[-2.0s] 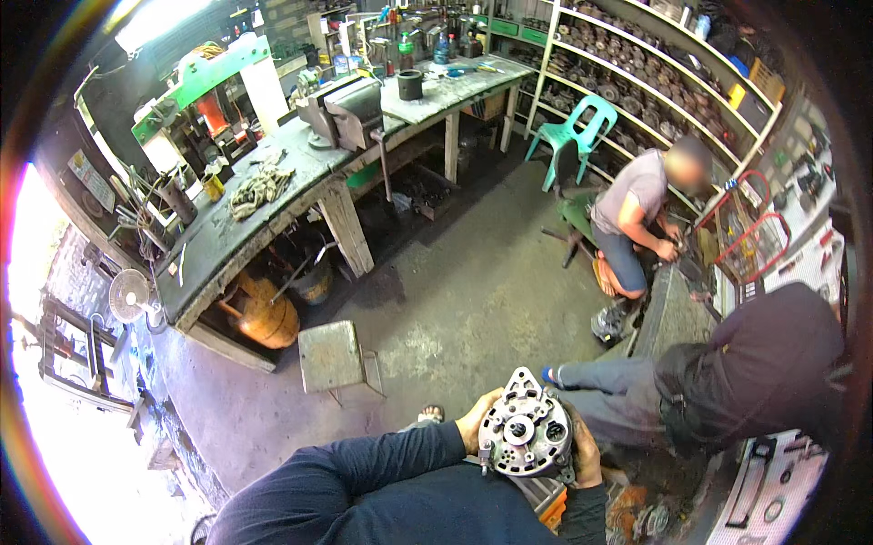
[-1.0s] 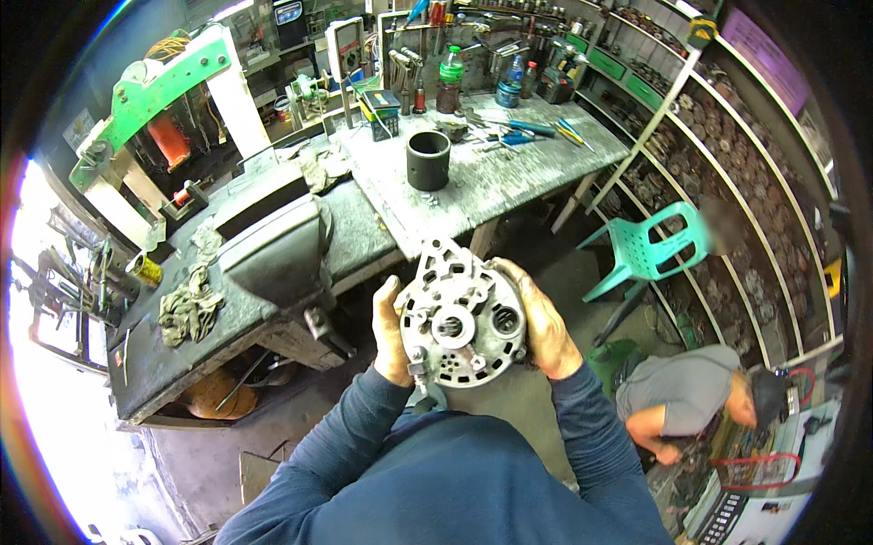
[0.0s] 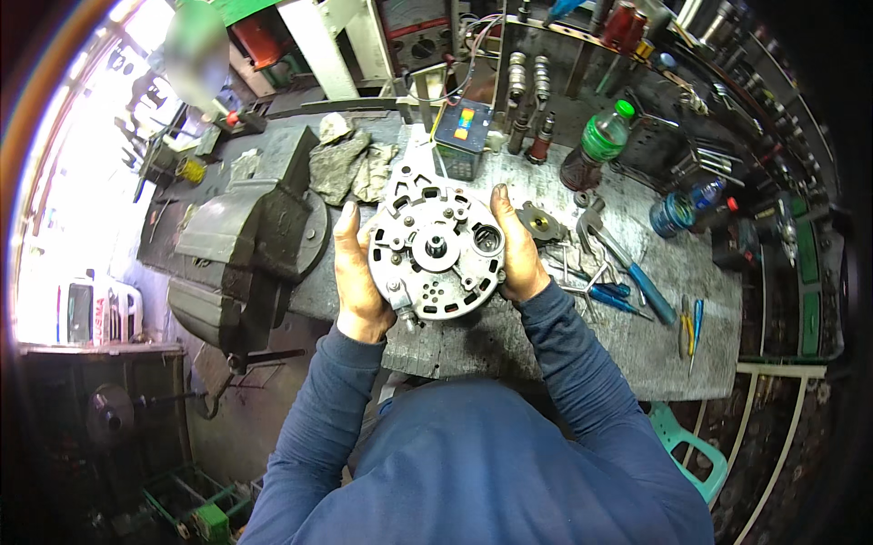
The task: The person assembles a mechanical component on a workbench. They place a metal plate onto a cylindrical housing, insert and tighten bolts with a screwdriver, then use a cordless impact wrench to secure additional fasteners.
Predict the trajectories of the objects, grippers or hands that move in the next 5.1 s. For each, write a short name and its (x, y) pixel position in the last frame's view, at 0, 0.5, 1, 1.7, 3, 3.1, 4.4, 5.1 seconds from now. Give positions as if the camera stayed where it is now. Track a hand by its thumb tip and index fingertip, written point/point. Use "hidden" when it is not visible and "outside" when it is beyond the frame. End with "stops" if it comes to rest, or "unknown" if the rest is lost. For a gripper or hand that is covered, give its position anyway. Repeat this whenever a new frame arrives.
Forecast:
thin black O-ring: hidden hidden hidden (474, 314) (464, 341) (462, 339) (453, 340) (478, 371)
dirty gray rag: (351, 163) (351, 163) (351, 163) (351, 163) (351, 163) (351, 163) (351, 163) (325, 153)
left hand: (340, 207)/(416, 196) (350, 225)/(403, 208) (402, 264)/(395, 208) (367, 270)/(362, 207) (455, 348)/(453, 346) (452, 346)/(451, 344) (372, 278)/(373, 272) (295, 182)/(295, 177)
right hand: (501, 186)/(446, 198) (489, 178)/(441, 195) (537, 200)/(477, 189) (485, 324)/(485, 315) (469, 346)/(472, 344) (469, 344)/(469, 341) (455, 347)/(457, 328) (480, 383)/(483, 365)

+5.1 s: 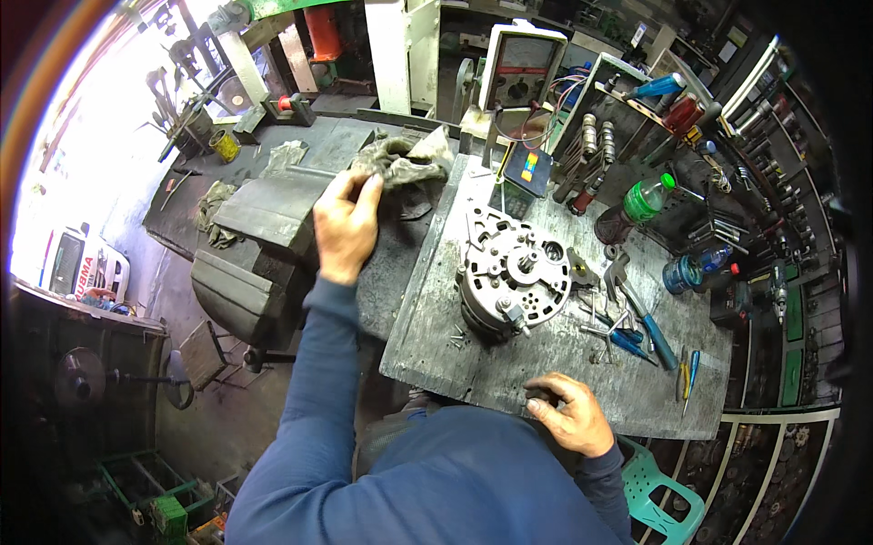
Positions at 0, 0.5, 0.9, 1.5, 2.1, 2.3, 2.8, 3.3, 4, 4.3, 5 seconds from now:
thin black O-ring: (527, 395) hidden hidden hidden hidden hidden hidden hidden hidden (422, 329) (558, 324)
dirty gray rag: (406, 163) (389, 263) (389, 258) (396, 261) (396, 261) (396, 257) (398, 256) (401, 258) (393, 270) (392, 250) (392, 250)
left hand: (376, 183)/(373, 179) (379, 326)/(381, 330) (395, 329)/(399, 326) (401, 324)/(397, 327) (400, 323)/(398, 324) (414, 324)/(410, 314) (413, 304)/(407, 314) (415, 316)/(415, 310) (360, 301)/(338, 269) (410, 326)/(408, 321) (530, 242)/(511, 249)
right hand: (529, 405)/(529, 390) (419, 326)/(417, 312) (398, 339)/(390, 309) (419, 304)/(423, 304) (420, 312)/(419, 310) (416, 321)/(420, 312) (421, 313)/(431, 313) (422, 323)/(421, 314) (433, 312)/(428, 311) (432, 328)/(428, 335) (568, 326)/(564, 315)

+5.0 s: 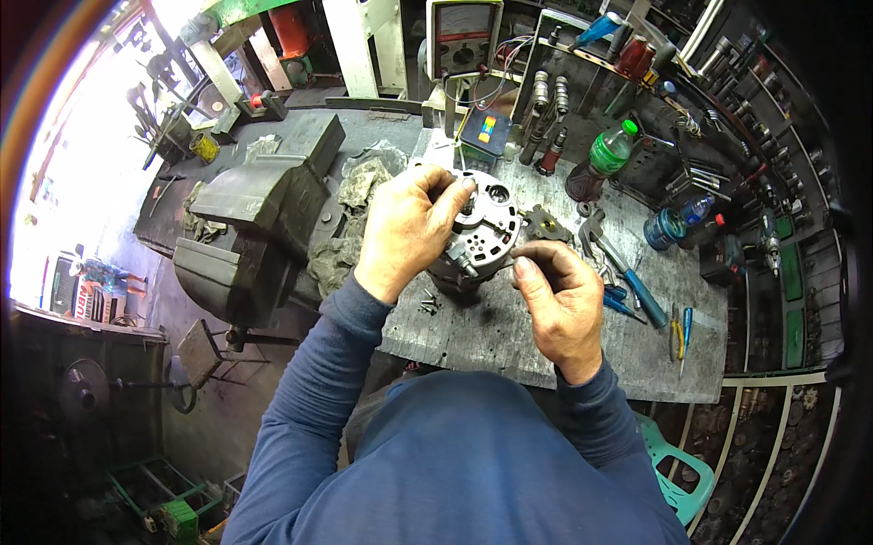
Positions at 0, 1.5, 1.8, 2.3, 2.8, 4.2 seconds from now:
dark round vacuum pump: (546, 226) hidden hidden hidden (541, 229) (318, 340)
left hand: (469, 186)/(454, 196) (460, 264)/(456, 218) (463, 268)/(458, 220) (463, 276)/(453, 221) (425, 290)/(387, 233) (281, 328)/(319, 310)
right hand: (517, 264)/(514, 256) (494, 269)/(485, 203) (482, 288)/(477, 223) (484, 279)/(483, 206) (544, 254)/(557, 208) (363, 307)/(343, 267)

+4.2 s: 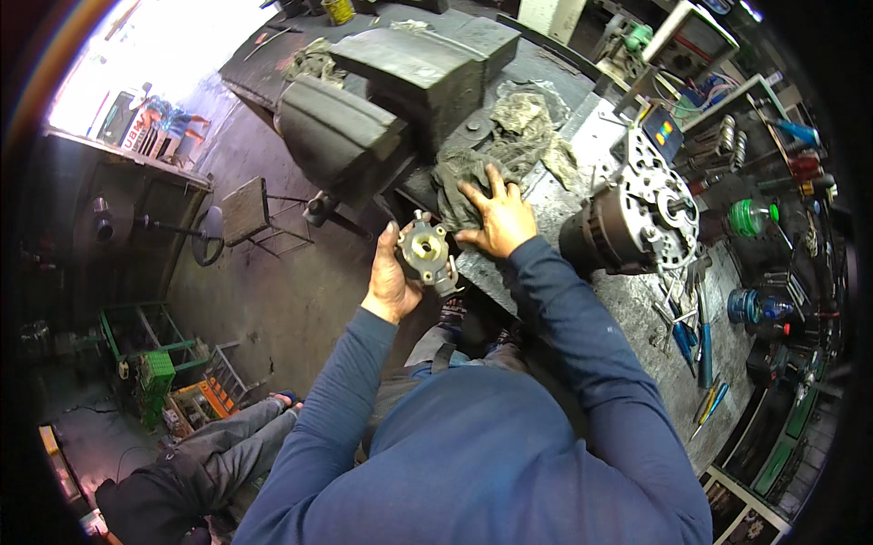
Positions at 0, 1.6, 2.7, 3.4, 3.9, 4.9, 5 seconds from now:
dirty gray rag: (502, 153) (495, 168) (485, 176) stops
dark round vacuum pump: (426, 249) (445, 219) (668, 369) (638, 355) (648, 345) (704, 167) (699, 174)
left hand: (386, 220)/(431, 217) (411, 181)/(460, 194) (755, 380)/(726, 253) (734, 343)/(710, 294) (734, 300)/(705, 283) (651, 65)/(689, 107) (644, 69)/(669, 108)
right hand: (472, 233)/(470, 184) (495, 157)/(516, 142) (705, 393)/(675, 326) (654, 361)/(634, 318) (656, 365)/(650, 321) (710, 206)/(710, 144) (703, 211)/(705, 150)

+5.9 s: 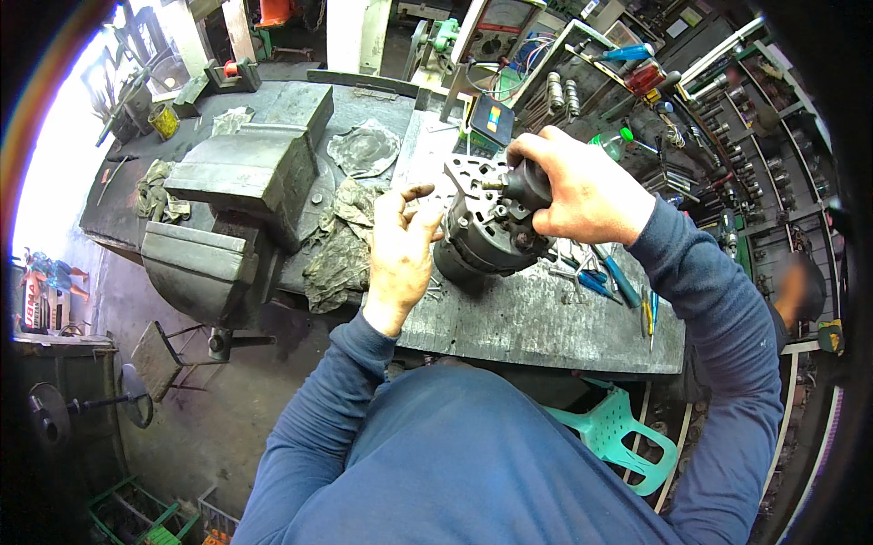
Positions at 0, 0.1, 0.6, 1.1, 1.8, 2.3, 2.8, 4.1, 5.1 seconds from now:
dark round vacuum pump: (528, 185) (527, 181) (524, 185) (531, 195) (522, 184) (515, 192) (526, 185) (512, 216) (527, 217)
left hand: (430, 208)/(427, 188) (437, 217)/(425, 194) (457, 235)/(439, 201) (460, 237)/(442, 203) (471, 180)/(463, 160) (468, 167)/(465, 150) (458, 172)/(446, 145) (474, 251)/(459, 231) (491, 257)/(485, 224)
right hand: (542, 210)/(523, 155) (537, 208)/(528, 154) (533, 211)/(522, 155) (547, 217)/(506, 165) (523, 213)/(523, 162) (525, 220)/(511, 167) (528, 201)/(515, 140) (535, 249)/(539, 219) (539, 248)/(542, 209)

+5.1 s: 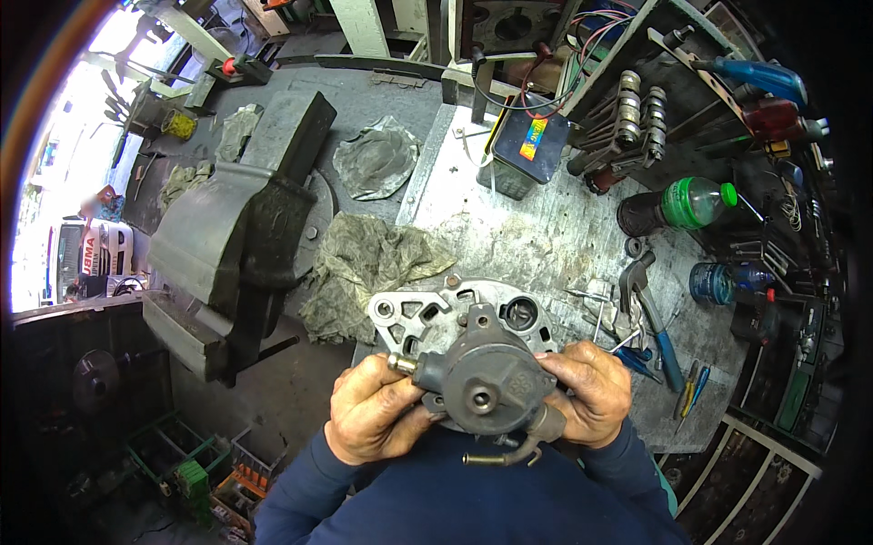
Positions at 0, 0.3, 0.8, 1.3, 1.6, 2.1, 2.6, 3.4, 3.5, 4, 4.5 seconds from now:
silver alternator: (467, 334) (465, 328) (469, 337) (469, 338) (469, 338) (475, 334) (495, 334) (482, 342) stops
dark round vacuum pump: (488, 386) (485, 380) (489, 385) (457, 406) (424, 410) (489, 378) (494, 378) (501, 347) (488, 367) stops
left hand: (444, 402)/(434, 374) (432, 400)/(429, 372) (436, 408)/(429, 391) (390, 391)/(368, 356) (354, 396)/(337, 374) (329, 396)/(318, 381) (329, 383)/(321, 370) (332, 405)/(322, 386) (350, 398)/(340, 379) (402, 334)/(404, 320) (391, 372)/(385, 355)
right hand: (520, 392)/(537, 351) (526, 390)/(538, 344) (543, 387)/(539, 347) (524, 472)/(572, 340) (415, 393)/(452, 169) (506, 336)/(565, 268) (569, 416)/(552, 300) (493, 221)/(511, 181) (569, 294)/(582, 260) (450, 373)/(441, 360) (451, 361)/(443, 350)

